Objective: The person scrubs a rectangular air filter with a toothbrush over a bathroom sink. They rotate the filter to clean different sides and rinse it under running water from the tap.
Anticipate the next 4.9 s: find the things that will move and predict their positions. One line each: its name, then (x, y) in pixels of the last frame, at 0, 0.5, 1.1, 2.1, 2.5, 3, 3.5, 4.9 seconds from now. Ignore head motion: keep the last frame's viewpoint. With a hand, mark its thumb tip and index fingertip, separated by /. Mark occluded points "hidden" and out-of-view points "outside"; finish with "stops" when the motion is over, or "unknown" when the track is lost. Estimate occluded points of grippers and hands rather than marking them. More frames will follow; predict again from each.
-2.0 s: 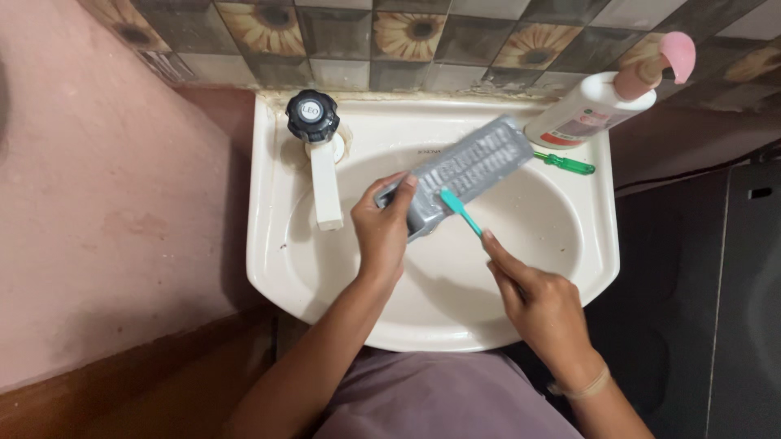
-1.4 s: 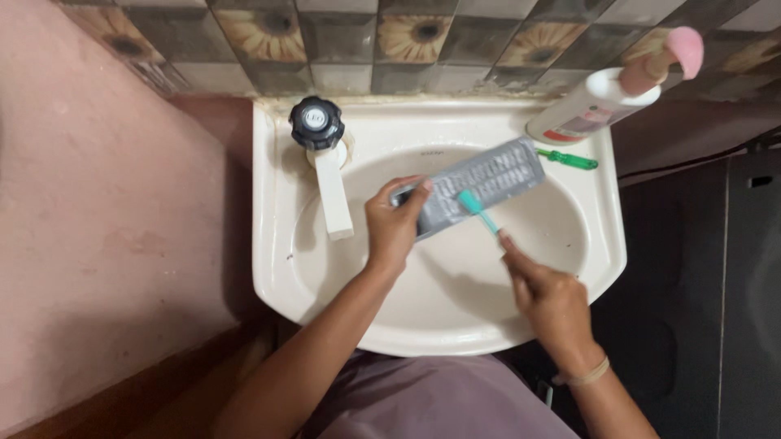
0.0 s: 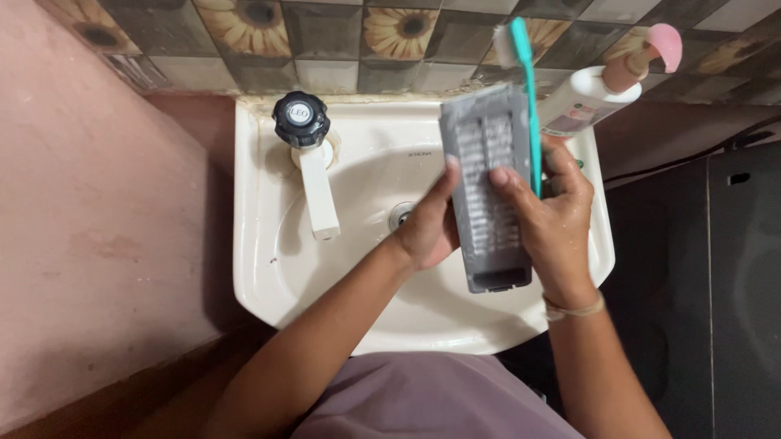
gray rectangular plastic filter: (489, 189) (448, 196) (445, 198) (445, 196) (438, 195) stops
teal toothbrush: (532, 110) (479, 209) (474, 210) (482, 170) (479, 173) (479, 148) (471, 167) (457, 189)
left hand: (443, 159)/(513, 169) (404, 127)/(467, 133) (388, 137)/(444, 131) (398, 133)/(450, 131) (386, 136)/(445, 134) (387, 132)/(444, 130) (396, 139)/(449, 145) (405, 138)/(455, 159)
right hand: (499, 170)/(516, 140) (488, 246)/(487, 213) (479, 253)/(480, 220) (486, 206)/(490, 175) (489, 208)/(494, 175) (478, 199)/(482, 163) (476, 215)/(479, 176) (480, 217)/(477, 188)

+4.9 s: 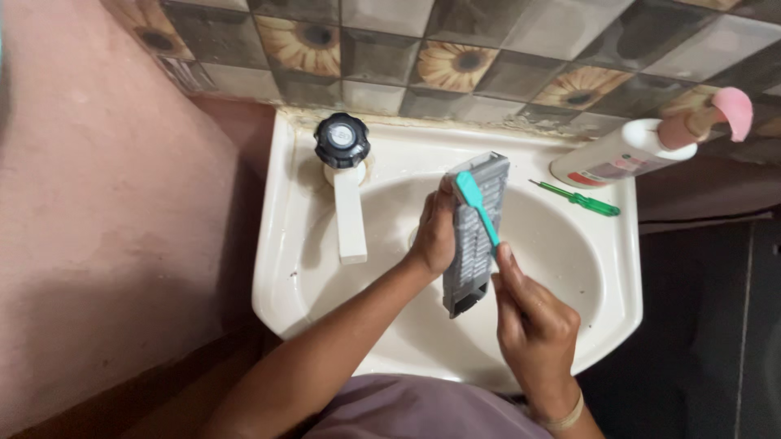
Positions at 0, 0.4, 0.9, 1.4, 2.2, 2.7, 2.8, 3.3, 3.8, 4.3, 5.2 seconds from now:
gray rectangular plastic filter: (473, 234) (476, 232) (474, 228) (477, 230) (475, 223) (463, 218) (462, 219) (463, 225) (464, 231) (458, 232) (456, 230)
teal toothbrush: (493, 235) (504, 235) (540, 247) (557, 231) (533, 263) (527, 243) (516, 237) (495, 224) (488, 234) (503, 234) (508, 263)
left hand: (446, 177)/(491, 202) (453, 184)/(486, 195) (449, 185)/(488, 188) (459, 191)/(492, 181) (478, 206)/(498, 171) (453, 189)/(476, 165) (431, 166)/(472, 160) (406, 152)/(472, 159) (413, 157)/(476, 166) (397, 156)/(463, 157) (385, 156)/(450, 157)
right hand: (513, 267)/(515, 239) (511, 281)/(517, 247) (563, 274)/(521, 262) (560, 268)/(568, 245) (555, 290)/(566, 260) (543, 274)/(554, 245) (517, 281)/(528, 250) (498, 260)/(505, 232) (510, 260)/(511, 231) (511, 267)/(513, 239) (519, 294)/(520, 265)

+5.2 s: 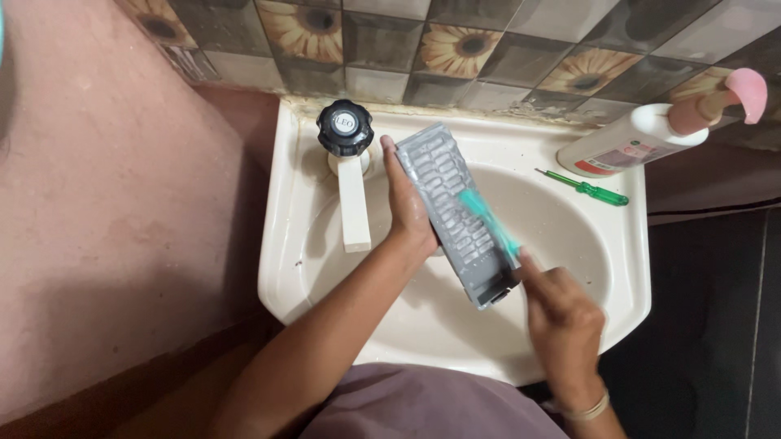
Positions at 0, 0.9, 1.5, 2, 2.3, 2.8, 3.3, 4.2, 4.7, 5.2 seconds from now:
teal toothbrush: (509, 246) (504, 269) (518, 284) (501, 297) (513, 285) (533, 273) (537, 266) (548, 258) (520, 265) (539, 255)
right hand: (520, 278)/(521, 249) (526, 299)/(525, 270) (529, 327)/(529, 297) (523, 330)/(524, 298) (528, 316)/(530, 290) (535, 307)/(541, 278) (533, 302)/(536, 275) (551, 288)/(564, 265) (526, 291)/(531, 276) (539, 284)/(546, 269)

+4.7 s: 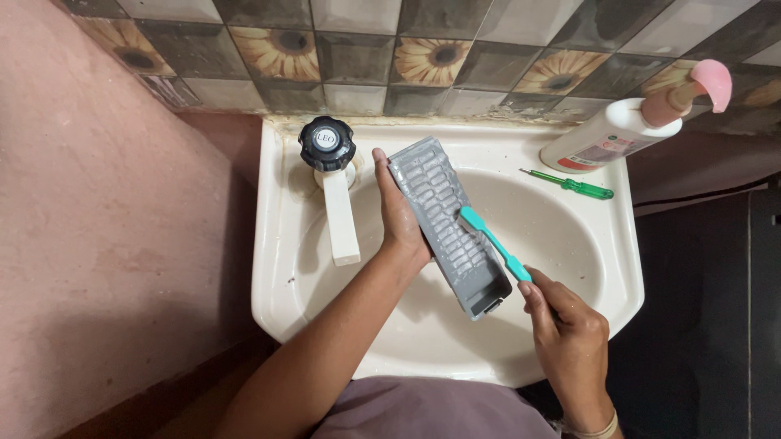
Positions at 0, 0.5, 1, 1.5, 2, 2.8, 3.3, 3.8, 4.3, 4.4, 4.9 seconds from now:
teal toothbrush: (512, 263) (530, 252) (512, 251) (522, 236) (503, 235) (487, 236) (488, 236) (519, 208) (522, 216) (493, 240) (515, 258)
left hand: (370, 152)/(437, 154) (373, 154)/(440, 153) (373, 153)/(439, 152) (379, 150)/(447, 156) (387, 148)/(452, 153) (384, 147)/(453, 148) (383, 149)/(450, 151) (392, 148)/(456, 158) (394, 149)/(458, 158) (391, 150)/(453, 154) (372, 154)/(437, 152)
right hand: (520, 289)/(524, 273) (532, 281)/(538, 265) (516, 275)/(521, 258) (522, 263)/(529, 248) (513, 258)/(520, 242) (508, 259)/(519, 238) (500, 263)/(506, 242) (519, 235)/(527, 217) (524, 247)/(531, 230) (509, 264)/(515, 244) (518, 288)/(523, 269)

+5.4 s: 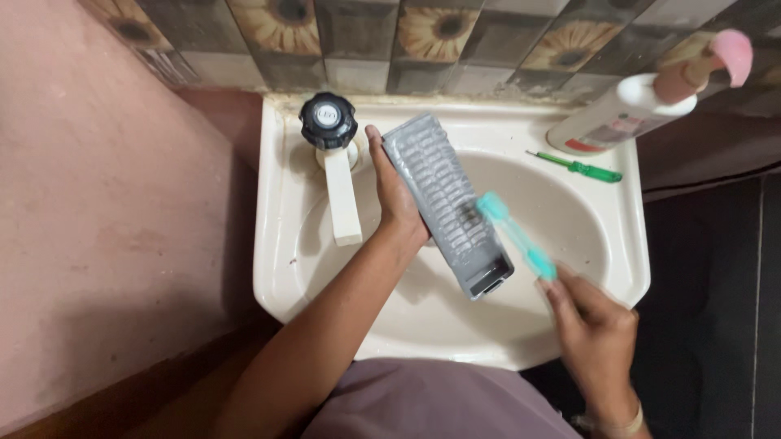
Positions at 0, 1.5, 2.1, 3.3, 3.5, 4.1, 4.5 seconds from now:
teal toothbrush: (535, 255) (531, 258) (517, 278) (488, 252) (515, 233) (486, 250) (537, 204)
left hand: (364, 133)/(432, 131) (360, 133)/(423, 128) (358, 130)/(424, 123) (377, 135)/(437, 134) (382, 138)/(444, 139) (383, 139)/(447, 144) (390, 139)/(455, 146)
right hand: (539, 290)/(545, 273) (538, 287)/(544, 270) (545, 296)/(552, 276) (515, 273)/(521, 250) (517, 270)/(524, 249) (517, 268)/(524, 247) (534, 236)/(543, 217)

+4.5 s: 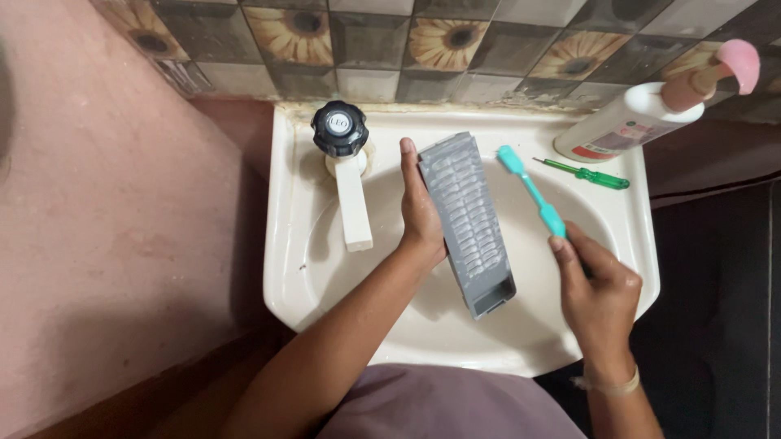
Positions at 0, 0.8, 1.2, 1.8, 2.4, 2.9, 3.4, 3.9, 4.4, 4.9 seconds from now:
gray rectangular plastic filter: (466, 224) (471, 230) (469, 230) (452, 214) (449, 214) (447, 214) (450, 215) (449, 210) (451, 212) (462, 218)
teal toothbrush: (548, 213) (499, 235) (512, 229) (503, 252) (523, 266) (521, 292) (535, 283) (508, 266) (493, 255) (482, 248)
left hand: (399, 149)/(464, 155) (410, 151)/(471, 158) (406, 152)/(467, 162) (378, 140)/(442, 140) (362, 142)/(428, 136) (363, 144)/(425, 138) (366, 145)/(426, 135) (368, 138)/(431, 136) (375, 136)/(445, 137) (389, 140)/(458, 142)
right hand: (545, 246)/(553, 227) (517, 258)/(523, 237) (524, 258)/(532, 239) (521, 278)/(528, 258) (539, 294)/(551, 274) (541, 317)/(551, 294) (551, 314)/(556, 296) (518, 293)/(517, 278) (500, 296)/(503, 263) (499, 271)/(500, 236)

